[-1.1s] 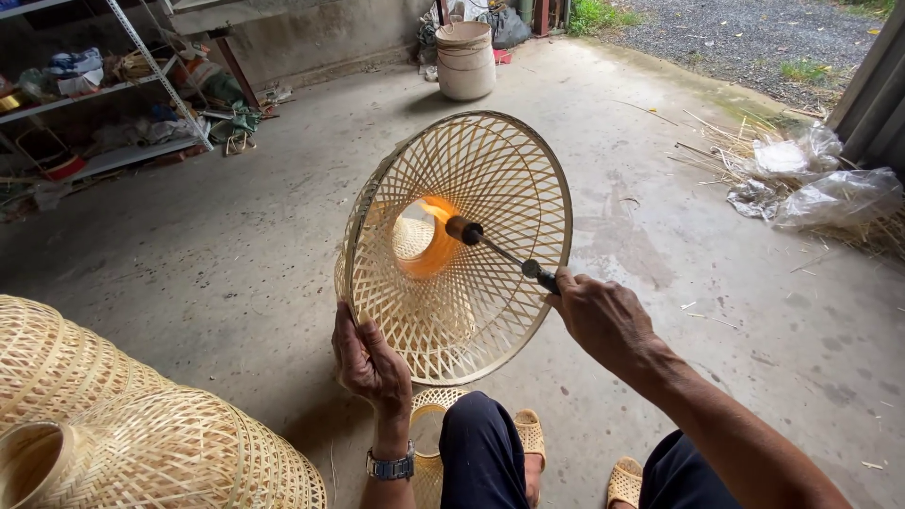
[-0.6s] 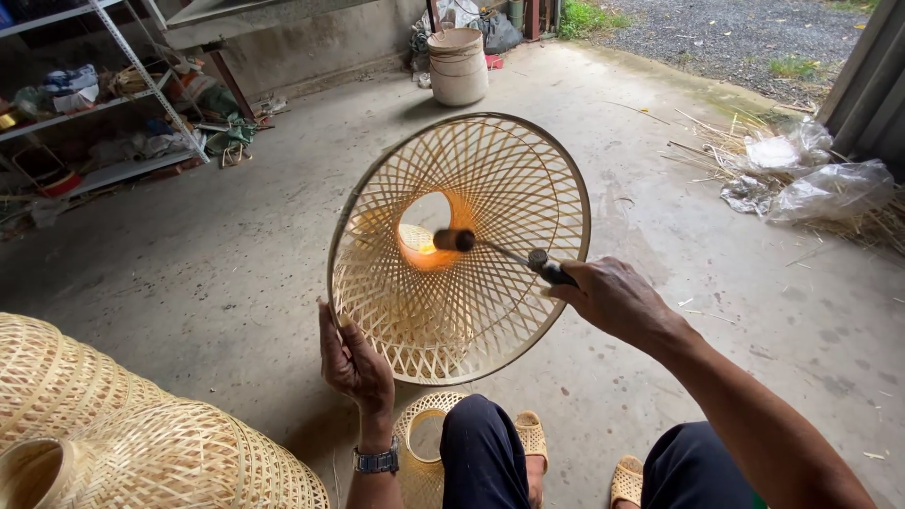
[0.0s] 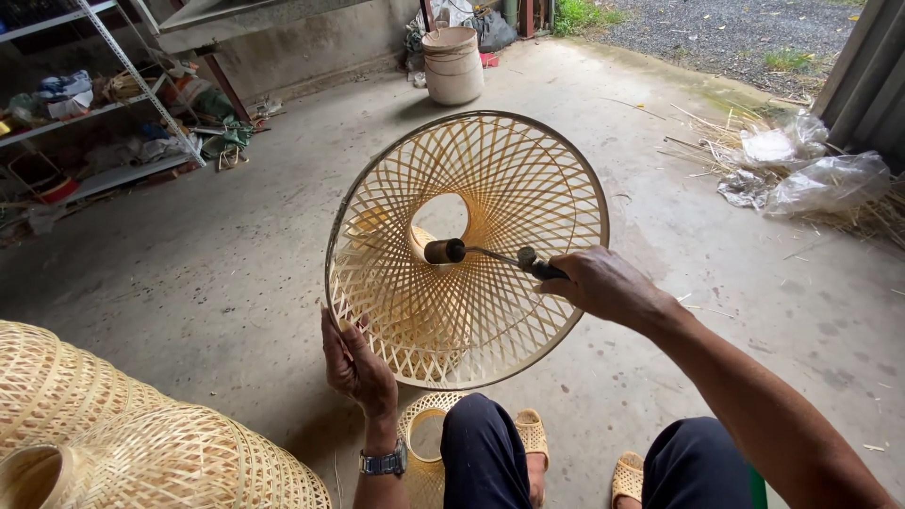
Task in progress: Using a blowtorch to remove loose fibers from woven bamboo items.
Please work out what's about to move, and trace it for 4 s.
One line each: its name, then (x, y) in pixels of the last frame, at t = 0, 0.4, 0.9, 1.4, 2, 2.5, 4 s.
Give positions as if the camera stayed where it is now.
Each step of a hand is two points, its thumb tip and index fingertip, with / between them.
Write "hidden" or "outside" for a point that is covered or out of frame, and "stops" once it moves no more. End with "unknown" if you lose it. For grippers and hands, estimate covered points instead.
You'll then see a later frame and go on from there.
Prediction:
woven bamboo lampshade: (464, 252) (453, 245) (447, 244) (460, 245) (466, 249) (447, 254) (462, 258)
handheld gas blowtorch: (511, 260) (509, 269) (555, 244) (524, 248) (497, 276) (564, 223) (497, 249)
right hand: (539, 289)/(563, 285) (545, 299)/(556, 294) (586, 286)/(609, 289) (559, 283)/(580, 281) (531, 307)/(552, 300) (597, 275)/(620, 265) (528, 302)/(544, 297)

